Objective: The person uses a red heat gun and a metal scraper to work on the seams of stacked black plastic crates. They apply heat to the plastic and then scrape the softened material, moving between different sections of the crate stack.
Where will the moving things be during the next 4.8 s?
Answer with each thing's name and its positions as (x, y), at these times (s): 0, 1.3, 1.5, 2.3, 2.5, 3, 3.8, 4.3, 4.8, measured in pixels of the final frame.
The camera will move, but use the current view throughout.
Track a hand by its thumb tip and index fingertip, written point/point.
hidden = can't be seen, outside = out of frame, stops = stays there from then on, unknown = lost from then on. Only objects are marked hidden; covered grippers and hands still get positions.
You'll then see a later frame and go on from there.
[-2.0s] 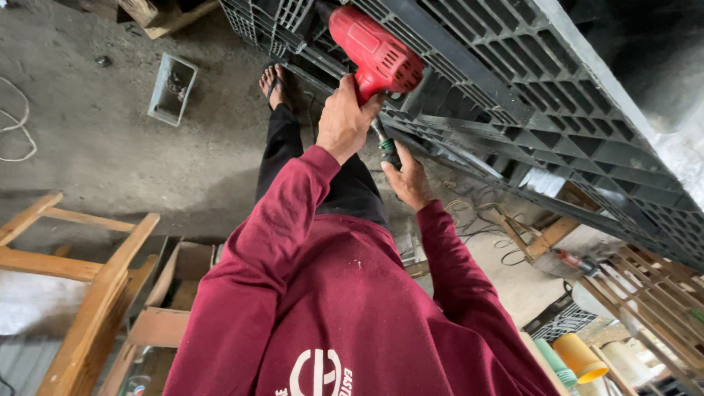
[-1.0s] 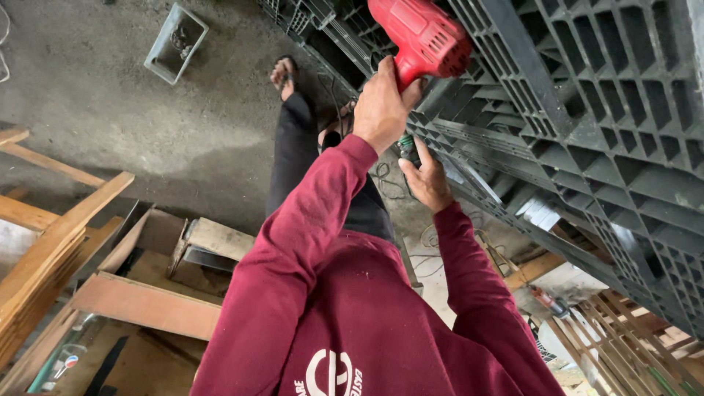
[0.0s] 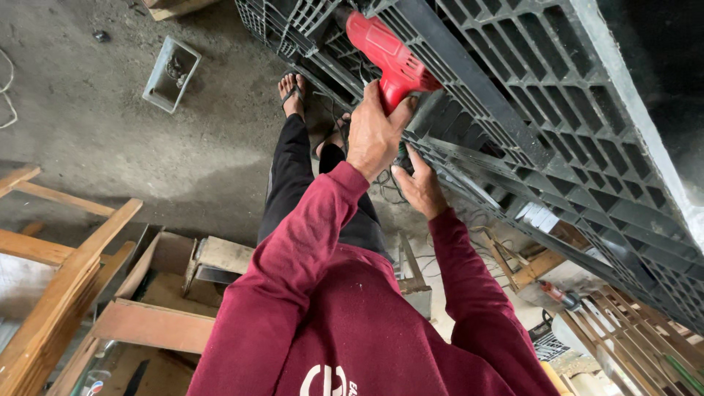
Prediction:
red heat gun: (389, 57) (375, 49) (376, 49) (375, 48) (375, 46) (377, 47) (367, 47) (381, 64) (381, 67)
metal scraper with green handle: (401, 154) (400, 156) (401, 155) (401, 154) (402, 147) (400, 143) (393, 134) (397, 140) (397, 141)
left hand: (411, 99)/(381, 83) (410, 73)/(378, 64) (410, 72)/(378, 62) (407, 71)/(379, 62) (406, 69)/(377, 61) (407, 71)/(374, 57) (385, 65)/(374, 58) (387, 96)/(368, 80) (387, 106)/(373, 87)

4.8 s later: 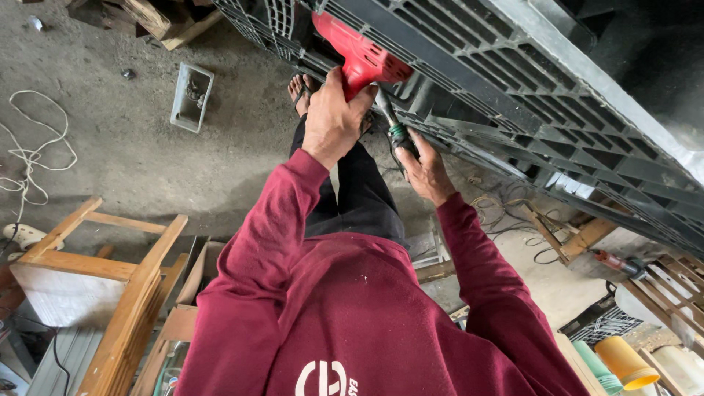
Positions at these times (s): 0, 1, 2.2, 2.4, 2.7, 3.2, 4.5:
red heat gun: (359, 55) (371, 60) (332, 82) (328, 78) stops
metal scraper with green handle: (395, 128) (393, 128) (390, 92) (390, 90) (388, 81) (378, 67) hidden
left hand: (371, 94)/(355, 77) (379, 107)/(358, 92) (327, 135)/(317, 102) (325, 129)/(319, 105) (326, 128)/(317, 107) (330, 128)/(319, 110) (331, 120)/(321, 99)
right hand: (399, 151)/(402, 129) (397, 151)/(401, 128) (398, 122)/(406, 89) (397, 118)/(404, 85) (394, 106)/(399, 72) (393, 66)/(401, 47) (421, 56)/(433, 47)

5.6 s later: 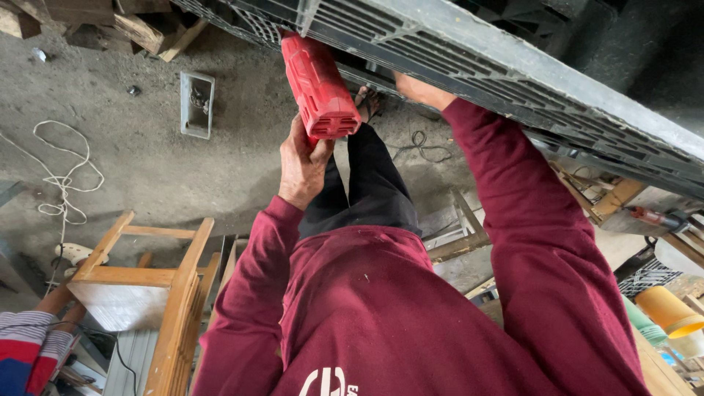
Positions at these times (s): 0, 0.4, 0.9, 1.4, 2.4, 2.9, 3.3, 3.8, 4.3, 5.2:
metal scraper with green handle: hidden (387, 71) (380, 68) (375, 63) hidden hidden hidden hidden hidden (373, 66)
left hand: (329, 133)/(315, 108) (330, 140)/(314, 107) (337, 152)/(311, 117) (329, 144)/(314, 112) (329, 143)/(314, 110) (330, 139)/(312, 108) (330, 138)/(311, 108) (330, 135)/(311, 105) (328, 137)/(311, 106) (328, 146)/(312, 111)
right hand: (403, 58)/(412, 45) (401, 83)/(405, 58) (397, 87)/(389, 45) (390, 66)/(399, 64) (395, 48)/(397, 23) (399, 44)/(403, 22) (407, 39)/(413, 18) (397, 43)/(404, 27) (386, 64)/(389, 41) (382, 81)/(384, 61)

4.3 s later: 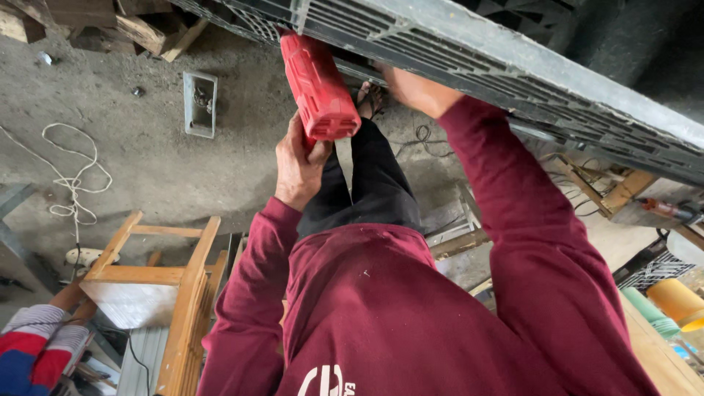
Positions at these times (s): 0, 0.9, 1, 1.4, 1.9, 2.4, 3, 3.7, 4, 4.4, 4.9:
metal scraper with green handle: hidden (371, 62) (372, 62) hidden hidden hidden (385, 66) (371, 59) stops
right hand: (384, 59)/(386, 36) (381, 77)/(382, 56) (380, 73)/(388, 52) (390, 71)/(404, 45) (398, 71)/(412, 46) (398, 73)/(413, 52) (392, 77)/(394, 53) (384, 64)/(391, 36) (392, 66)/(389, 43) (390, 85)/(383, 46) (388, 76)/(387, 51)

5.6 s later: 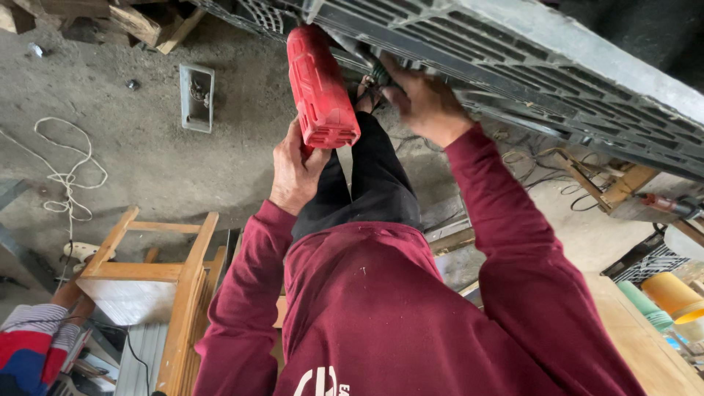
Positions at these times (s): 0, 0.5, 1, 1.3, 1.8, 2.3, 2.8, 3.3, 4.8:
red heat gun: (321, 88) (322, 90) (331, 92) (342, 91) (349, 95) (347, 96) (344, 94) (345, 94) (339, 90)
metal scraper with green handle: (376, 69) (370, 75) (372, 72) (377, 61) (382, 54) (381, 48) (379, 41) (380, 30) (379, 36)
left hand: (327, 142)/(313, 112) (328, 143)/(313, 112) (339, 149)/(316, 113) (349, 152)/(323, 116) (359, 160)/(329, 120) (357, 159)/(327, 122) (355, 157)/(324, 119) stops
right hand: (392, 92)/(388, 53) (380, 97)/(381, 57) (382, 95)/(382, 54) (389, 85)/(387, 42) (398, 76)/(393, 34) (397, 71)/(387, 26) (397, 65)/(387, 20) (392, 55)/(386, 15) (395, 59)/(387, 21)

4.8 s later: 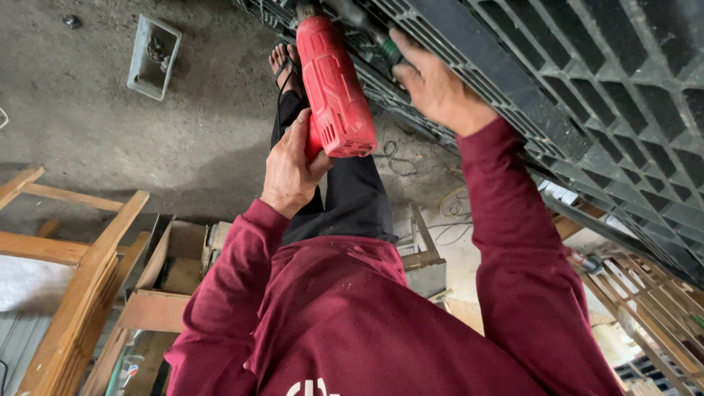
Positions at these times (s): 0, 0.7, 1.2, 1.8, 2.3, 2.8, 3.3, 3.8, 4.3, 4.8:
red heat gun: (333, 87) (335, 90) (335, 94) (336, 93) (334, 97) (334, 96) (325, 98) (288, 107) (305, 81) (283, 72)
metal scraper with green handle: (386, 46) (383, 53) (381, 65) (382, 54) (378, 82) (375, 68) (370, 41) (393, 92) (373, 111) (357, 108)
left hand: (331, 155)/(307, 109) (331, 157)/(307, 110) (330, 163)/(306, 115) (331, 161)/(308, 112) (330, 163)/(307, 116) (330, 162)/(307, 114) (326, 167)/(300, 120) (291, 177)/(273, 131) (279, 147)/(273, 94) (273, 133)/(265, 99)
right hand: (396, 73)/(397, 34) (394, 79)/(399, 33) (390, 93)/(395, 50) (391, 84)/(395, 37) (388, 105)/(392, 65) (382, 92)/(391, 51) (378, 68)/(379, 24) (398, 123)/(410, 86) (375, 144)/(391, 112) (359, 144)/(374, 111)

